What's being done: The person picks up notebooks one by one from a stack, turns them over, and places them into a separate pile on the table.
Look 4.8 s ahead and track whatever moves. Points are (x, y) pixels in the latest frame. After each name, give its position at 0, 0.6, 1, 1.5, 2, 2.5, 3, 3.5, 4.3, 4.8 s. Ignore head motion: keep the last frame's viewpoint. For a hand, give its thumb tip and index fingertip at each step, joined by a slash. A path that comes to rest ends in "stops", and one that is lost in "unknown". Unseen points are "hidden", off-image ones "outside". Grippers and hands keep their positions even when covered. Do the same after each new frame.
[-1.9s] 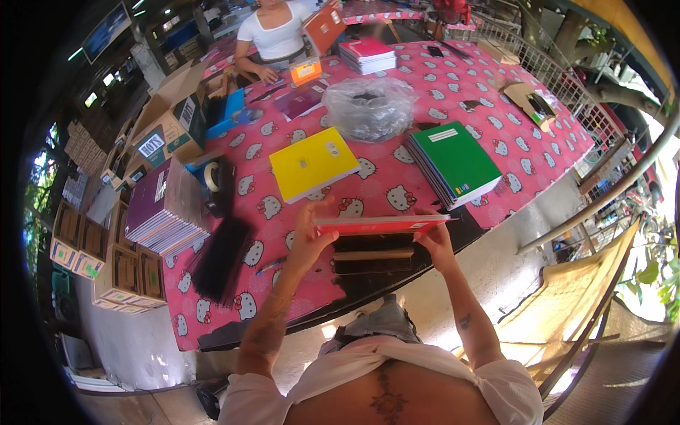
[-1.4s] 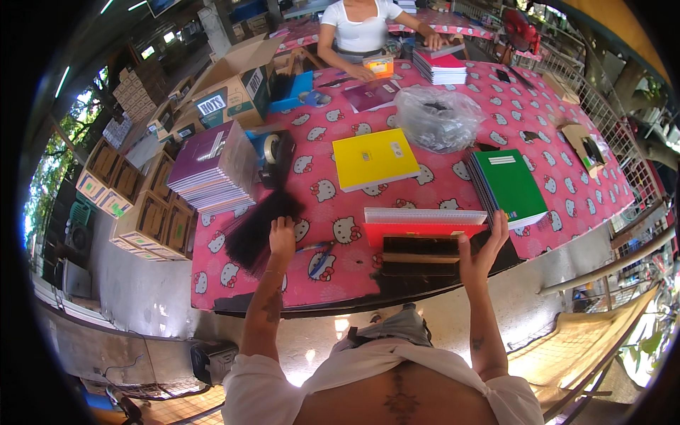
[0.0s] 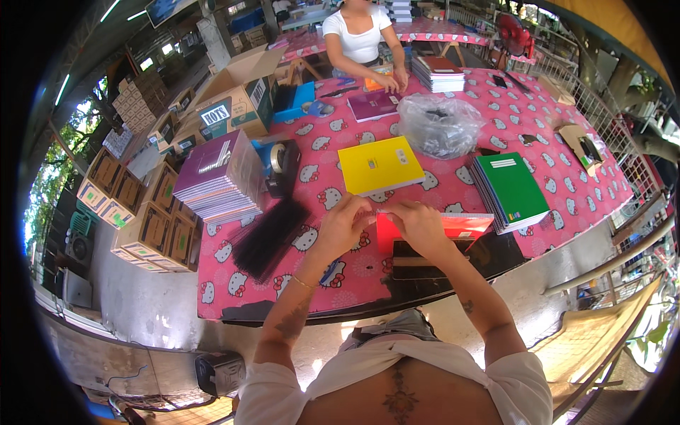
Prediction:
red notebook: (436, 226) (437, 229) (441, 230) (430, 227) (428, 228) (430, 228) (426, 221) (432, 221) (420, 221) (427, 223)
thin spiral binding coil: (345, 212) (345, 214) (351, 216) (359, 217) (367, 212) (385, 213) (397, 207) (416, 206) (423, 205) (428, 207)
left hand: (371, 213)/(368, 204) (366, 213)/(366, 216) (381, 221)/(380, 208) (386, 219)/(380, 209) (390, 208)/(383, 194) (403, 242)/(391, 209) (419, 251)/(409, 216) (430, 235)/(417, 201) (445, 257)/(439, 227) (452, 233)/(443, 193)
right hand: (392, 217)/(390, 211) (390, 223)/(384, 213) (394, 222)/(391, 213) (417, 221)/(408, 210) (416, 221)/(407, 214) (417, 221)/(410, 210) (435, 223)/(436, 210) (435, 226)/(433, 210) (456, 228)/(452, 216) (454, 231)/(449, 222)

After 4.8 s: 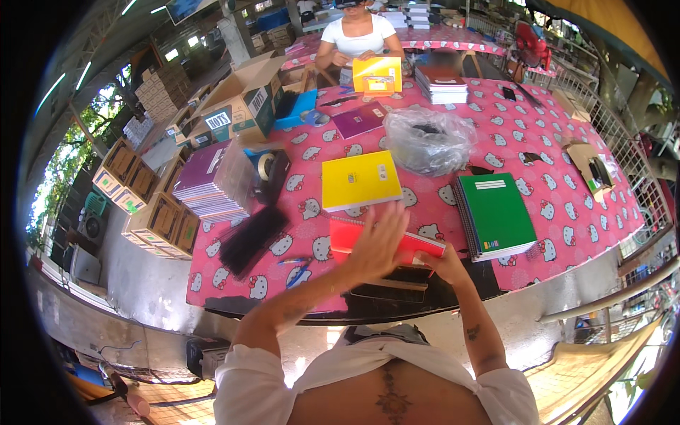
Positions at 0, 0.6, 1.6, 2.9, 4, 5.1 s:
red notebook: (387, 244) (380, 243) (361, 240) (354, 240) (497, 213) (495, 210)
dark slotted wooden notebook stand: (391, 285) (391, 285) (365, 278) (362, 263) stops
blue-handled pliers: (297, 267) (297, 267) (302, 273) (294, 248) (289, 269) (289, 269)
thin spiral binding coil: (387, 229) (380, 230) (359, 227) (353, 229) (468, 217) (468, 211)
left hand: (411, 257)/(403, 216) (420, 277)/(413, 238) (313, 276)/(310, 259) (301, 259)/(307, 251) (472, 205)/(464, 192) (363, 203)/(365, 197)
right hand: (415, 255)/(414, 245) (418, 257)/(412, 247) (345, 273)/(337, 262) (332, 233)/(333, 217) (529, 231)/(528, 222) (401, 217)/(403, 208)

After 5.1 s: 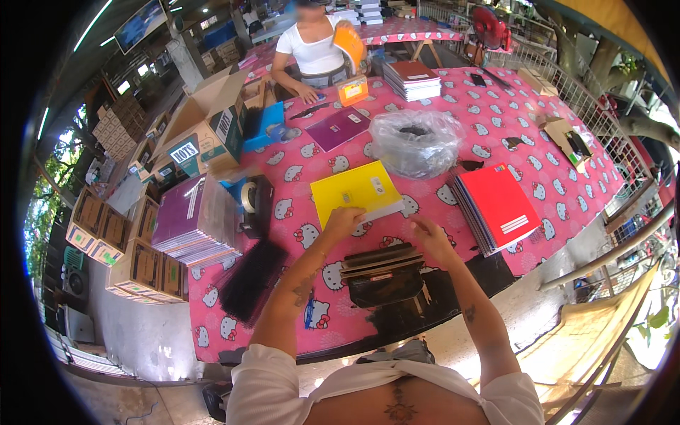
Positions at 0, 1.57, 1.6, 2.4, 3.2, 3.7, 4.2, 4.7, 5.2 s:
yellow notebook: (356, 193) (379, 249) (376, 253) (387, 259) (391, 257) (393, 260) (385, 257) stops
thin spiral binding coil: hidden hidden hidden (266, 269) (289, 269) (294, 261) (316, 253) (332, 251) (340, 245)
left hand: (365, 218)/(365, 211) (349, 269)/(335, 247) (351, 271)/(337, 251) (283, 267)/(277, 260) (319, 268)/(319, 261) (326, 267)/(323, 253) (337, 260)/(329, 249) (349, 257)/(323, 227) (353, 238)/(327, 206)
right hand: (411, 228)/(410, 217) (410, 261)/(412, 244) (407, 263)/(412, 244) (336, 264)/(334, 256) (335, 257)/(334, 252) (337, 262)/(334, 256) (369, 256)/(363, 248) (366, 257)/(362, 249) (379, 252)/(375, 243)

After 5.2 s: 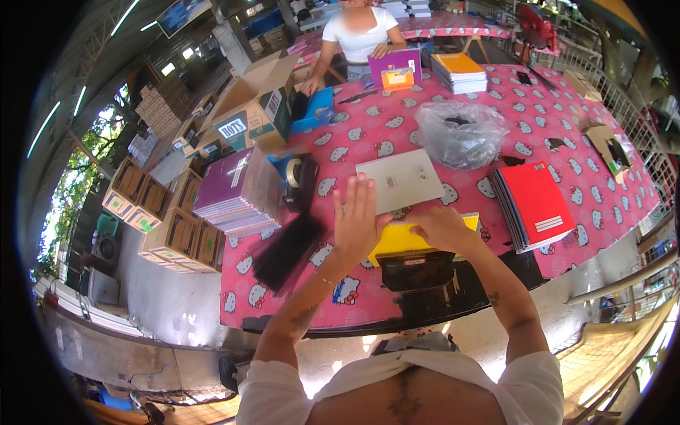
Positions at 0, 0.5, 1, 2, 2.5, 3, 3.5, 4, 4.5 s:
yellow notebook: (419, 236) (422, 233) (421, 237) (417, 237) (418, 237) (428, 265) (426, 272) (426, 275) (471, 218)
dark slotted wooden notebook stand: (416, 271) (416, 271) (416, 271) (416, 271) (416, 271) (431, 286) (426, 279) stops
blue-handled pliers: (337, 288) (337, 288) (337, 288) (337, 288) (337, 288) (340, 283) (342, 282) (357, 271) (350, 272)
thin spiral binding coil: (377, 222) (399, 221) (410, 225) (417, 225) (422, 222) (432, 257) (427, 257) (427, 259) (505, 190)
left hand: (390, 217)/(368, 183) (404, 216)/(382, 183) (416, 236)/(407, 207) (445, 230)/(434, 189) (461, 275)/(454, 236) (354, 285)/(348, 267) (337, 266)/(346, 263) (351, 258)/(365, 260) (346, 268)/(344, 254)
right hand: (413, 232)/(411, 224) (409, 234)/(405, 210) (443, 240)/(436, 227) (438, 245)/(433, 234) (444, 244)/(439, 232) (393, 288)/(387, 276) (384, 248)/(387, 240) (383, 248)/(386, 242) (502, 214)/(512, 196)

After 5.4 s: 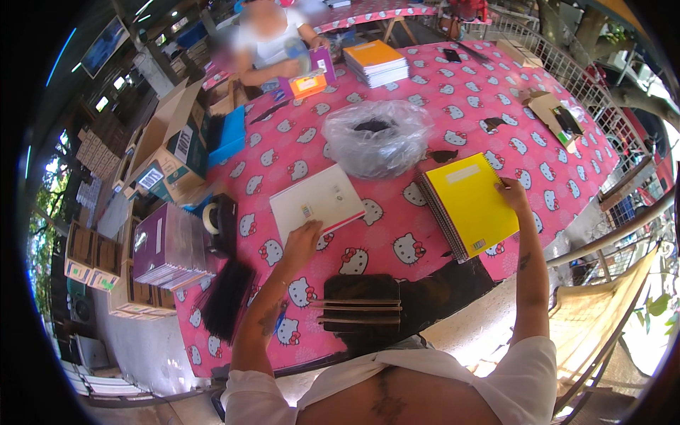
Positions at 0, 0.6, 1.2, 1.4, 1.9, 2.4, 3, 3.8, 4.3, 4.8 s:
white notebook: (317, 205) (313, 226) (380, 288) (384, 294) (358, 285) (376, 281) (361, 298) (362, 301) (363, 302) (359, 296)
thin spiral binding coil: hidden hidden hidden hidden hidden hidden (244, 284) (261, 299) (265, 300) (274, 293)
left hand: (321, 232)/(320, 222) (294, 257)/(279, 237) (314, 305)/(312, 289) (316, 310)/(315, 297) (311, 301)/(301, 279) (312, 300)/(304, 283) (247, 285)/(242, 271) (289, 296)/(289, 293) (298, 302)/(295, 289) (316, 296)/(303, 275)
right hand: (495, 185)/(496, 178) (340, 232)/(334, 219) (425, 298)/(423, 286) (427, 298)/(425, 286) (395, 301)/(397, 282) (398, 295)/(415, 273) (309, 297)/(305, 291) (306, 300)/(301, 294) (311, 302)/(305, 294) (339, 294)/(334, 285)

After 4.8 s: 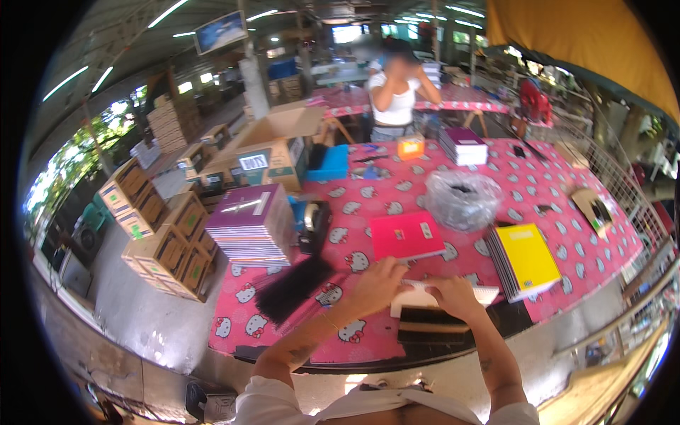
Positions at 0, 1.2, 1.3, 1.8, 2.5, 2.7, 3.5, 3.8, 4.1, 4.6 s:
white notebook: (440, 297) (437, 296) (436, 296) (433, 295) (427, 293) (435, 293) (424, 291) (428, 291) (427, 293) (430, 307)
thin spiral binding coil: (372, 278) (389, 281) (389, 284) (403, 283) (421, 282) (429, 281) (430, 279) (434, 278) (436, 280) (426, 306)
left hand: (409, 287)/(404, 269) (413, 305)/(406, 276) (415, 307)/(410, 275) (428, 307)/(416, 275) (436, 332)/(433, 301) (436, 290)/(433, 256) (453, 301)/(455, 267) (462, 312)/(467, 274) (473, 318)/(473, 282) (417, 317)/(425, 315)
right hand: (428, 290)/(425, 283) (443, 294)/(438, 282) (442, 292)/(438, 282) (438, 293)/(439, 285) (455, 299)/(450, 287) (459, 301)/(453, 290) (454, 301)/(451, 289) (455, 301)/(451, 291) (458, 299)/(457, 288) (422, 364)/(430, 350)

